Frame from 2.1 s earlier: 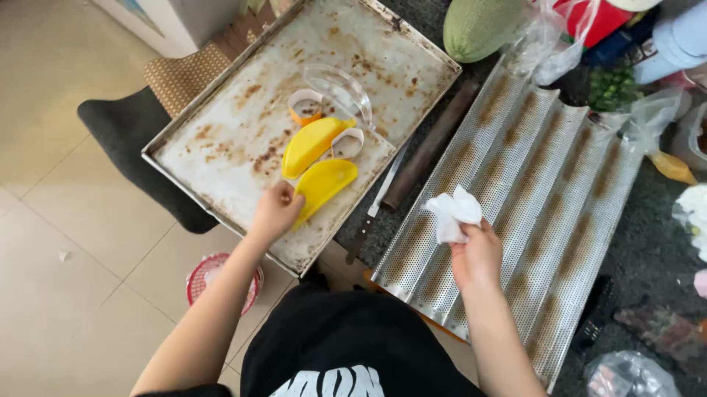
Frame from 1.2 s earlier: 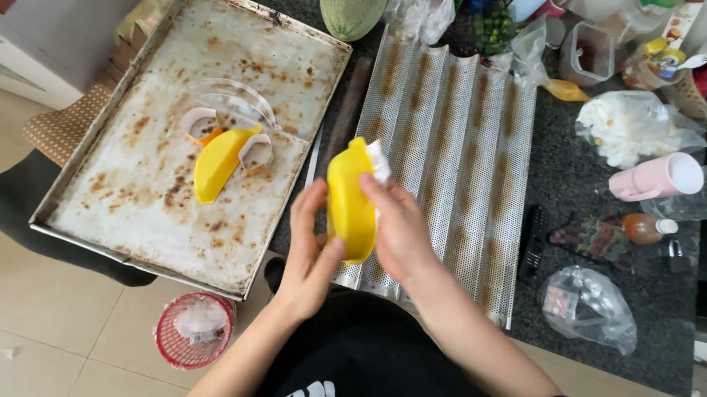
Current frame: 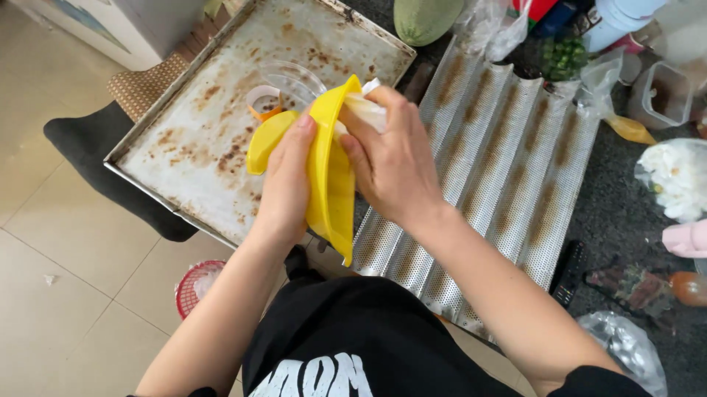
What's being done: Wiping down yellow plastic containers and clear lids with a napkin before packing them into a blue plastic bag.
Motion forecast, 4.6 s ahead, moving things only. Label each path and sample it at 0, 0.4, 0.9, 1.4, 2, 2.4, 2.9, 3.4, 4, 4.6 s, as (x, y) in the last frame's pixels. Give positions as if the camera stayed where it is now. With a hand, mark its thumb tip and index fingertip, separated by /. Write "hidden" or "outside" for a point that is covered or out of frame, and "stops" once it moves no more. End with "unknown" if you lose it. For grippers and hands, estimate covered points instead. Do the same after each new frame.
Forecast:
yellow banana-shaped container: (331, 171) (166, 118) outside outside (172, 119) (94, 88) (93, 135) (25, 105) outside (17, 117)
white napkin: (365, 105) (285, 167) (270, 191) (275, 168) (357, 124) (245, 163) (240, 133) (205, 219) (208, 220) (296, 141)
left hand: (301, 119)/(314, 111) (229, 119)/(257, 108) (126, 71)/(155, 34) (151, 109)/(162, 73) (185, 130)/(231, 124) (183, 113)/(232, 119) (198, 147)/(224, 133) (158, 151)/(179, 125) (137, 129)/(154, 96) (127, 122)/(174, 106)
right hand: (338, 138)/(334, 112) (277, 193)/(267, 182) (289, 180)/(281, 183) (243, 173)/(261, 162) (374, 112)/(374, 102) (257, 213)/(232, 188) (249, 187)/(221, 168) (235, 244)/(196, 193) (225, 222)/(194, 221) (300, 145)/(325, 130)

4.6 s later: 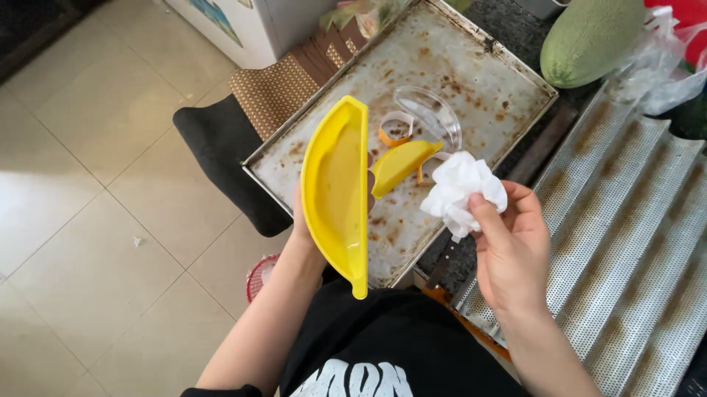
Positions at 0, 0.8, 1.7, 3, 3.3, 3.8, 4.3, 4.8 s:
yellow banana-shaped container: (401, 164) (401, 164) (419, 151) (451, 190) (459, 174) (436, 168) (411, 156) (397, 166)
white napkin: (464, 192) (502, 176) (514, 211) (438, 195) (418, 224) (400, 236) (468, 202) (460, 197)
left hand: (298, 149)/(326, 133) (332, 175)/(326, 169) (401, 177)/(392, 144) (417, 175)/(424, 154) (418, 157)/(416, 137) (397, 130)/(391, 121) (377, 126)/(405, 147) (372, 136)/(400, 156)
right hand: (473, 198)/(495, 185) (515, 193)/(524, 168) (538, 219)/(537, 197) (423, 205)/(434, 166) (398, 227)/(418, 193) (396, 236)/(390, 231) (504, 197)/(479, 179) (467, 220)/(473, 184)

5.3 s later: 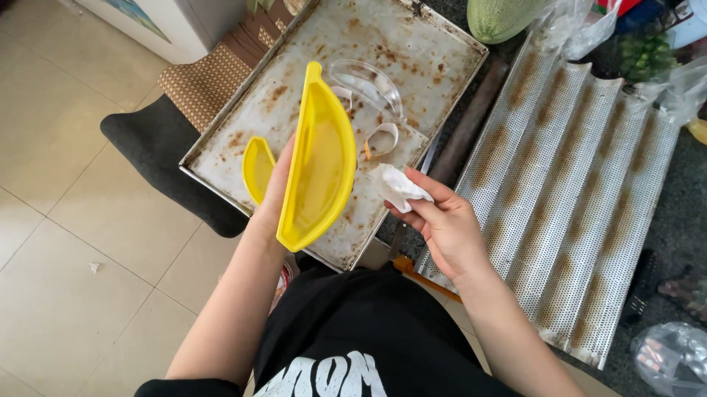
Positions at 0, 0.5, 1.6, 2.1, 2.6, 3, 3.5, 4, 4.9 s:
yellow banana-shaped container: (318, 160) (326, 167) (349, 189) (344, 175) (357, 189) (350, 177) (348, 185) (309, 162) (328, 153)
white napkin: (401, 187) (408, 183) (364, 165) (343, 244) (377, 154) (361, 184) (366, 176) (371, 167) (326, 180)
left hand: (307, 131)/(343, 147) (311, 129)/(346, 147) (334, 157)/(343, 144) (325, 148)/(332, 129) (352, 153)/(360, 132) (340, 159)/(345, 124) (341, 173)/(338, 134) (267, 124)/(311, 131) (289, 141)/(322, 136)
right hand: (407, 202)/(410, 169) (409, 196)/(419, 168) (355, 185)/(343, 178) (351, 240)/(336, 247) (377, 138)/(376, 137) (357, 180)/(371, 180) (355, 191)/(363, 187) (396, 180)/(391, 160) (338, 219)/(333, 217)

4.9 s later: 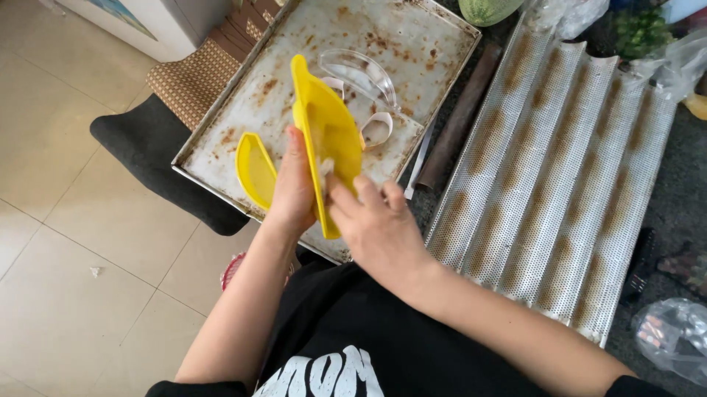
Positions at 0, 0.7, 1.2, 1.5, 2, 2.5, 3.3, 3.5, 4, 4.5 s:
yellow banana-shaped container: (327, 143) (260, 124) (267, 135) (284, 144) (292, 155) (293, 163) (316, 167) (332, 167) (333, 153) (280, 138)
white napkin: (327, 171) (348, 223) (382, 196) (400, 187) (406, 172) (408, 171) (422, 154) (363, 162) (320, 228) (372, 221)
left hand: (286, 133)/(320, 127) (237, 104)/(248, 53) (259, 120)/(273, 61) (266, 121)/(294, 78) (283, 126)/(308, 91) (284, 135)/(307, 104) (301, 135)/(348, 131) (310, 132)/(360, 139) (302, 126)/(343, 138) (276, 122)/(302, 92)
right hand: (341, 210)/(335, 208) (371, 230)/(362, 231) (402, 197)/(397, 193) (425, 181)/(413, 182) (432, 165)/(419, 162) (434, 172)/(428, 156) (417, 174)/(425, 150) (361, 180)/(365, 157) (322, 223)/(326, 226) (387, 223)/(383, 222)

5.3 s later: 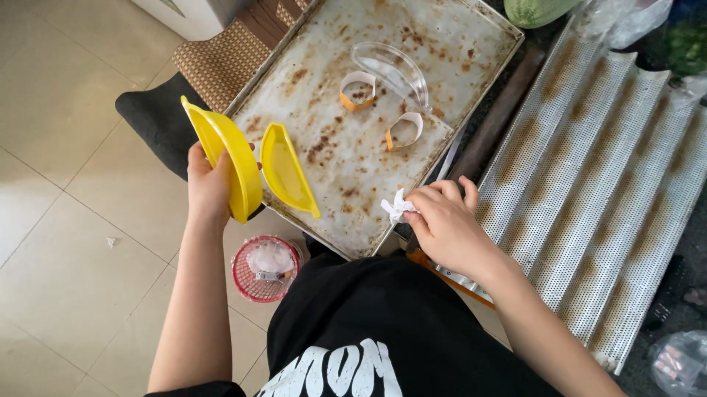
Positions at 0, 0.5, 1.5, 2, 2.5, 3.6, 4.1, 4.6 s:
yellow banana-shaped container: (230, 160) (264, 182) (284, 175) (281, 159) stops
white napkin: (398, 206) (398, 210) (407, 207) (453, 189) (506, 175) (490, 168) (491, 165) (503, 148)
clear plastic lid: (392, 71) (392, 71) (392, 71) (404, 64) (414, 60) (417, 38) (449, 17) (532, 39)
left hand: (231, 140)/(218, 135) (273, 175)/(271, 162) (306, 163)/(323, 157) (362, 66)/(366, 56) (366, 40)/(369, 43) (377, 76)/(372, 79) (398, 62)/(397, 59) (418, 130)/(428, 108)
right hand: (409, 215)/(410, 214) (410, 219)/(411, 217) (418, 217)/(414, 210) (457, 202)/(461, 185) (493, 186)/(509, 181) (481, 177)/(499, 171) (495, 174)/(497, 171) (515, 142)/(506, 153)

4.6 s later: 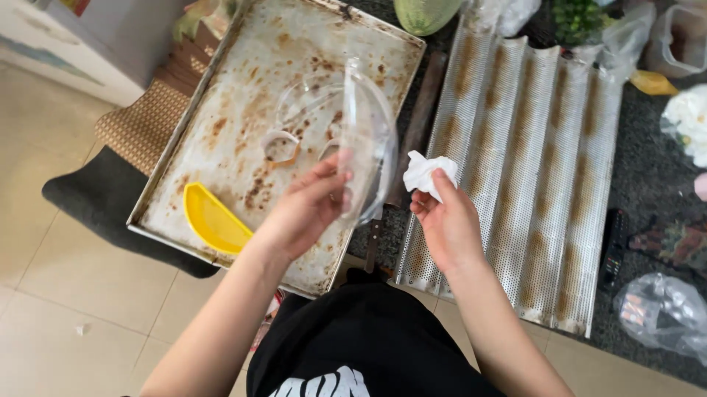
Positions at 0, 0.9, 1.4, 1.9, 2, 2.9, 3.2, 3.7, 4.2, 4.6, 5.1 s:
white napkin: (429, 174) (367, 177) (379, 174) (380, 185) (372, 187) (299, 230) (321, 171) (308, 171) (340, 220) (329, 190) (274, 223)
clear plastic lid: (367, 143) (359, 217) (345, 190) (338, 189) (333, 187) (305, 173) (329, 184) (318, 174) (244, 170) (244, 169) (269, 176)
left hand: (345, 176)/(351, 152) (353, 242)/(367, 198) (327, 220)/(340, 173) (319, 216)/(311, 169) (317, 210)/(310, 169) (275, 177)/(295, 146) (316, 188)/(316, 146) (303, 185)/(296, 145) (195, 181)/(226, 133) (195, 190)/(234, 141) (250, 201)/(253, 154)
right hand: (437, 168)/(433, 178) (374, 190)/(375, 174) (379, 189)/(404, 140) (389, 188)/(378, 181) (378, 195)/(371, 187) (315, 239)/(308, 243) (320, 193)/(329, 184) (322, 194)/(317, 189) (369, 227)/(352, 225) (327, 214)/(332, 187) (288, 235)/(281, 232)

